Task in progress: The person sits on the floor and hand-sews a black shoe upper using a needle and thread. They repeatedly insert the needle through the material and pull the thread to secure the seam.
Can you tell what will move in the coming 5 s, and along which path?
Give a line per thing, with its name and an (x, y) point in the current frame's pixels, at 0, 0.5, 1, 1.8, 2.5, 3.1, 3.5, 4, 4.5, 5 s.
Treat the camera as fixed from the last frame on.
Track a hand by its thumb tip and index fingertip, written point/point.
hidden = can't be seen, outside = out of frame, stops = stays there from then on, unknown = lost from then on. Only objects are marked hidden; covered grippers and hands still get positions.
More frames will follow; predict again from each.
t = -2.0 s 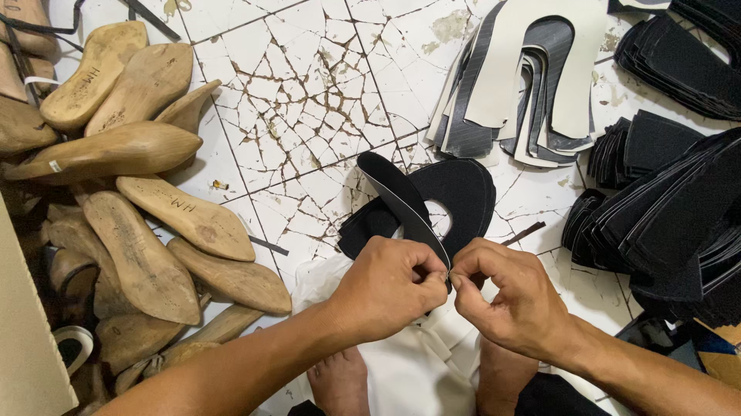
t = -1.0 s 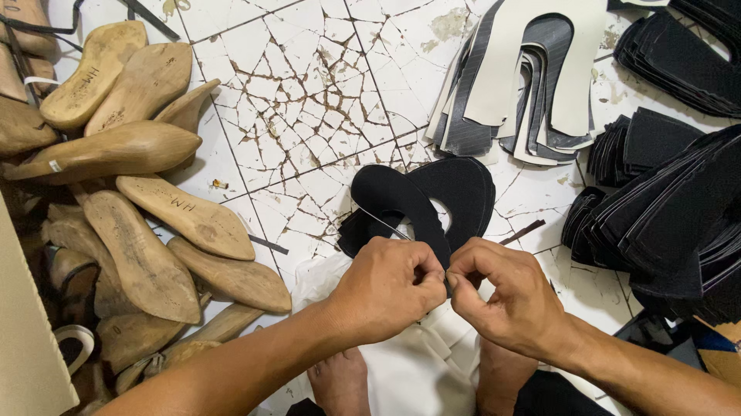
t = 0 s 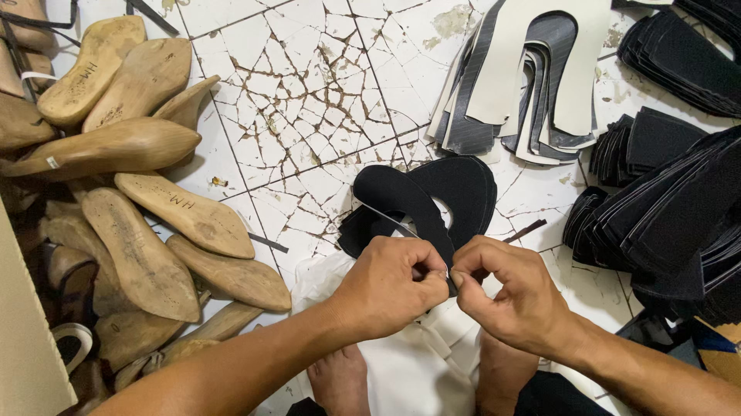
black U-shaped shoe upper piece: (412, 206) (413, 208) (437, 251) (447, 229) (448, 233) (450, 234) (451, 236) (453, 234) stops
left hand: (442, 285)/(434, 289) (432, 271)/(434, 273) (452, 296)/(453, 225) (423, 274)/(435, 232) (432, 280)/(441, 235) (433, 283)/(441, 238) (434, 288)/(444, 247) (438, 285)/(444, 247) stops
right hand: (461, 284)/(461, 280) (459, 302)/(449, 266) (462, 267)/(454, 266) (452, 285)/(439, 283) (461, 284)/(448, 285) (463, 287)/(447, 290) (460, 293)/(450, 298) (466, 292)/(454, 295) stops

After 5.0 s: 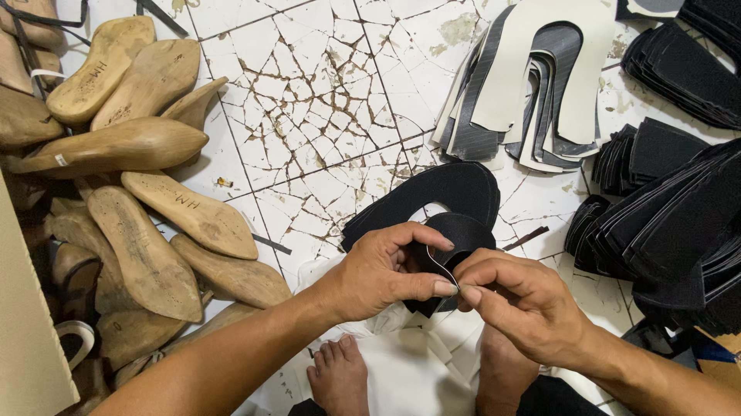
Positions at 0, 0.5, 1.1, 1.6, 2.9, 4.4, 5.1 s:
left hand: (444, 287)/(448, 251) (444, 290)/(448, 254) (442, 283)/(445, 266) (443, 287)/(445, 286) (447, 291)/(447, 284) (446, 285)/(446, 276) (447, 278)/(445, 271)

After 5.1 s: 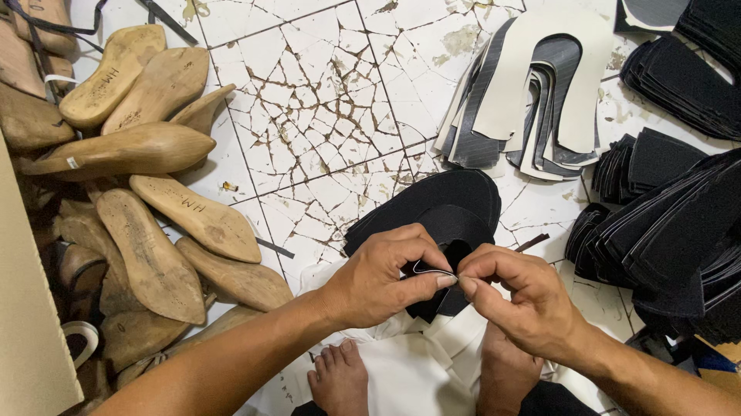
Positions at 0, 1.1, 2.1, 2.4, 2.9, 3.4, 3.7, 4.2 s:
left hand: (448, 284)/(446, 277) (456, 273)/(459, 264) (450, 274)/(450, 271) (447, 268)/(442, 263) (446, 266)/(447, 263) (446, 267)/(445, 264) (451, 270)/(444, 267) (452, 273)/(444, 269)
right hand: (470, 289)/(463, 290) (478, 270)/(474, 269) (470, 272)/(469, 270) (467, 268)/(464, 263) (466, 267)/(463, 261) (465, 267)/(464, 260) (464, 273)/(467, 264) (471, 277)/(472, 271)

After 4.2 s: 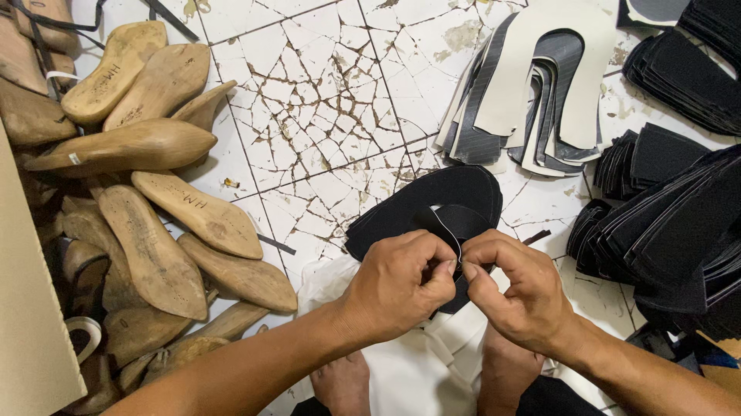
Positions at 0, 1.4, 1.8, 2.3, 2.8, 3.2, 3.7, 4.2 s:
black U-shaped shoe upper piece: (445, 226) (466, 222) (472, 220) (418, 230) (423, 243) (427, 251) (442, 275) (437, 256)
left hand: (453, 270)/(445, 266) (377, 214)/(379, 185) (441, 263)/(443, 230) (411, 280)/(412, 264) (415, 284)/(418, 266) (418, 262)/(426, 241) (433, 299)/(459, 267) (424, 291)/(428, 286)
right hand: (472, 273)/(473, 267) (490, 231)/(486, 227) (456, 262)/(457, 261) (439, 289)/(426, 289) (443, 296)/(429, 295) (447, 283)/(443, 267) (471, 250)/(461, 248) (462, 286)/(449, 291)

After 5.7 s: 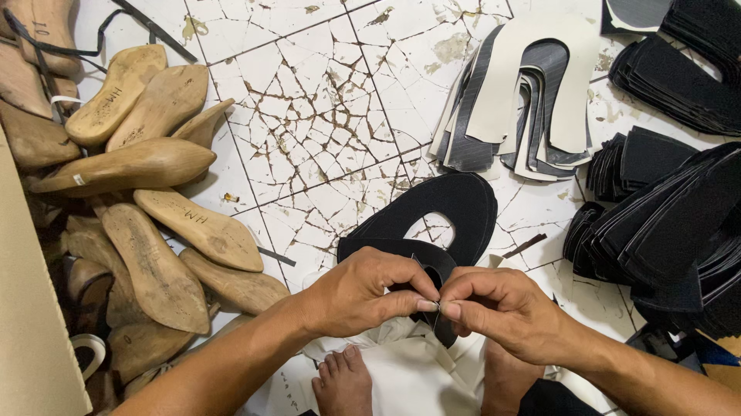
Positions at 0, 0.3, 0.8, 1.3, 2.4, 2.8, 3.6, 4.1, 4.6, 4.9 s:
black U-shaped shoe upper piece: (431, 263) (430, 262) (432, 261) (431, 259) (431, 259) (431, 258) (431, 258) (431, 256) (414, 256) (412, 255)
left hand: (428, 306)/(432, 302) (429, 306)/(433, 302) (434, 308)/(436, 303) (436, 306)/(435, 302) (432, 307)/(434, 303) (433, 304)/(434, 300) (435, 305)/(435, 299) (442, 303)/(441, 299) (444, 296)/(440, 291) (442, 290)/(437, 291)
right hand: (454, 309)/(440, 317) (455, 307)/(441, 316) (456, 310)/(446, 318) (455, 306)/(452, 322) (456, 312)/(450, 318) (456, 306)/(447, 315) (458, 310)/(451, 313) (463, 304)/(458, 309) (460, 288)/(461, 289) (455, 291)/(457, 291)

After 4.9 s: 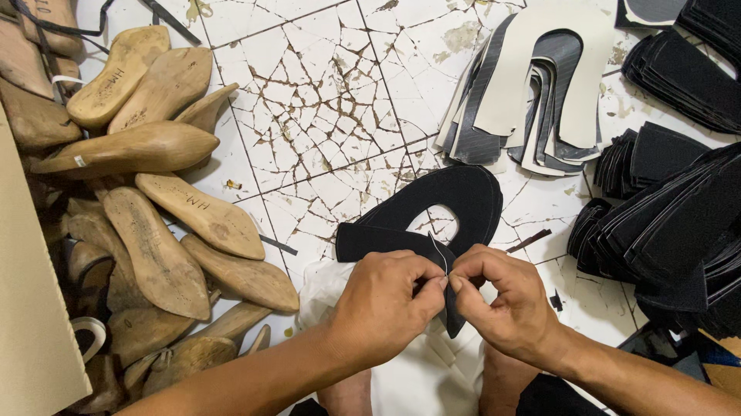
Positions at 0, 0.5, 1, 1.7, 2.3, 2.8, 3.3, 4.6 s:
left hand: (444, 283)/(439, 285) (440, 295)/(432, 292) (441, 296)/(433, 298) (433, 283)/(431, 286) (438, 283)/(434, 286) (438, 285)/(436, 286) (435, 296)/(427, 277) (412, 280)/(424, 282)
right hand: (457, 285)/(459, 285) (453, 289)/(455, 286) (453, 295)/(454, 295) (453, 286)/(452, 284) (454, 285)/(450, 285) (457, 283)/(450, 286) (453, 291)/(448, 296) (525, 193)/(525, 190)

